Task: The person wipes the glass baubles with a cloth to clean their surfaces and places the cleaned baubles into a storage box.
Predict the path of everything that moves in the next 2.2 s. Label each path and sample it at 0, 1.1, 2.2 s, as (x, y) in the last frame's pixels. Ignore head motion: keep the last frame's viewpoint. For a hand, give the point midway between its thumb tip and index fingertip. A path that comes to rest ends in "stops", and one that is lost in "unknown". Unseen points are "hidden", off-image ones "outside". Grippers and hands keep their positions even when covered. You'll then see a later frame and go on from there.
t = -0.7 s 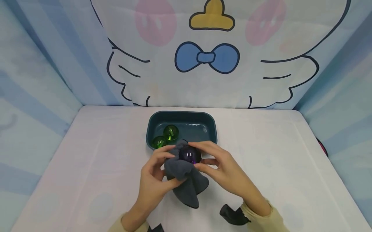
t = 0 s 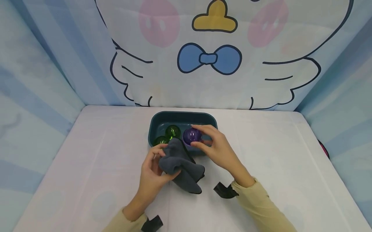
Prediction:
dark gray cleaning cloth: (181, 166) (166, 174) (161, 181)
left hand: (173, 163) (155, 175) (159, 177)

